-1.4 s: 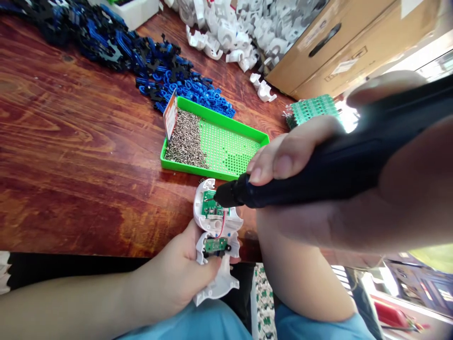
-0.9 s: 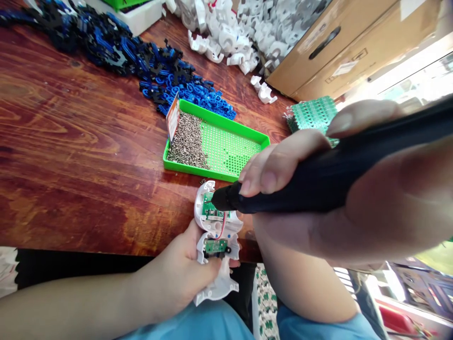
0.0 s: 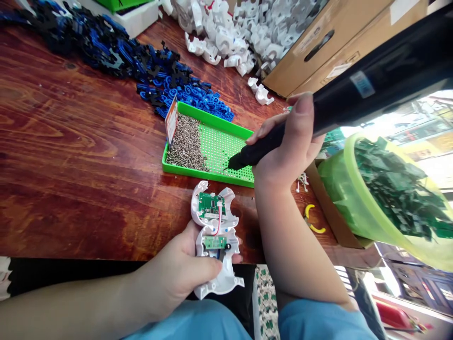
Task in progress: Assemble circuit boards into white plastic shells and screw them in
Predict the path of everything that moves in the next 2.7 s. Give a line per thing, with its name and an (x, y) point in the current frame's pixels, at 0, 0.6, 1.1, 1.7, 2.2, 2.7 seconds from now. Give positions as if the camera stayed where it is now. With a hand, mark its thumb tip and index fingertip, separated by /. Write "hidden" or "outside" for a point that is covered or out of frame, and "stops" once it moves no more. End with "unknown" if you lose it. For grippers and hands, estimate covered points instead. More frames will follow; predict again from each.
black electric screwdriver: (336, 102) (333, 106) (335, 143) hidden hidden (379, 115)
white plastic shell with wired circuit boards: (216, 238) (215, 238) (213, 231) (209, 228) stops
left hand: (231, 263)/(231, 222) (232, 261)/(230, 221) (233, 251)/(227, 218) (233, 248)/(221, 199) (230, 253)/(227, 214) (233, 251)/(225, 218)
right hand: (302, 90)/(291, 105) (289, 99)/(287, 113) unknown

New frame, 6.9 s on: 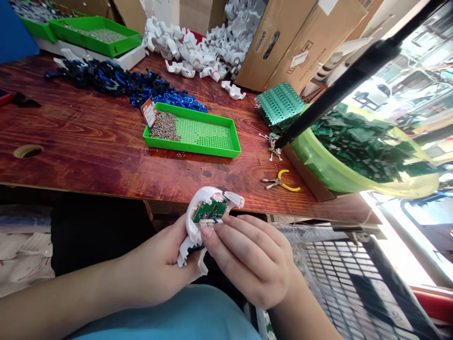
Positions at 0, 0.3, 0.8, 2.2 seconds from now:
white plastic shell with wired circuit boards: (205, 227) (205, 224) (200, 225) (214, 244)
left hand: (208, 251)/(221, 217) (202, 247)/(222, 223) (194, 244)/(220, 235) (193, 266)/(222, 244)
right hand: (222, 250)/(205, 235) (219, 246)/(206, 235) (212, 239)/(203, 235) (218, 245)/(210, 246)

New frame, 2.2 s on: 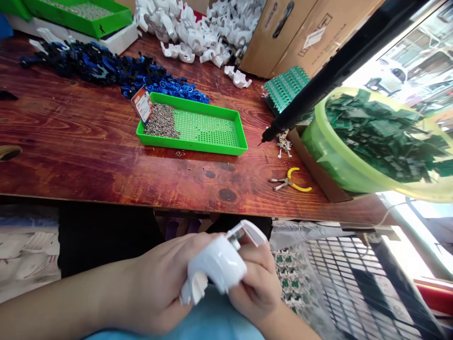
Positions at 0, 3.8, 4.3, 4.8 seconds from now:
white plastic shell with wired circuit boards: (219, 263) (322, 315) (319, 311) hidden
right hand: (224, 264)/(215, 267) (321, 324)/(333, 332) (278, 276)/(281, 282) (258, 238)/(259, 239)

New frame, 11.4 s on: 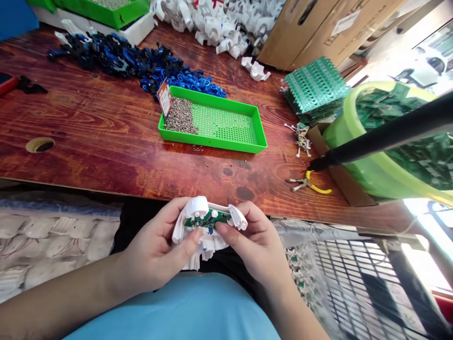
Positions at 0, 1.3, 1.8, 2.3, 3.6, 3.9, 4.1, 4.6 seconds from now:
white plastic shell: (207, 230) (111, 189) (114, 177) (158, 192) hidden (222, 177) stops
large green circuit board: (208, 220) (117, 165) (113, 152) (148, 169) hidden (222, 162) stops
blue plastic button: hidden hidden hidden (173, 198) hidden (220, 185) stops
left hand: (207, 225)/(209, 206) (103, 162)/(121, 158) (101, 171)/(123, 155) (163, 213)/(151, 161) unknown
right hand: (219, 225)/(230, 227) (156, 62)/(167, 73) (159, 57)/(161, 61) (177, 204)/(172, 200) (315, 130)/(317, 129) unknown

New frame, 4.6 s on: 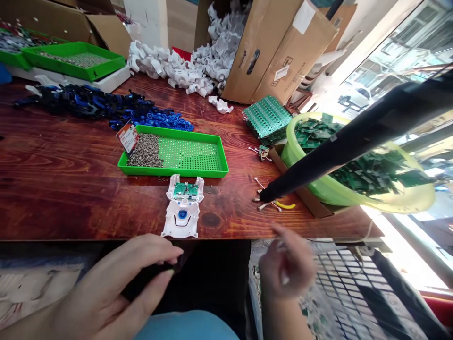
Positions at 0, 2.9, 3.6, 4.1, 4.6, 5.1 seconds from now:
small green circuit board with wire: hidden hidden hidden (227, 199) (187, 216) (174, 235)
black plastic bracket: hidden hidden hidden (121, 202) (160, 232) (158, 241)
left hand: (165, 273)/(181, 251) (114, 113)/(112, 113) (129, 109)/(126, 105) (108, 217)/(119, 195) (157, 245)/(152, 207) (165, 244)/(163, 209)

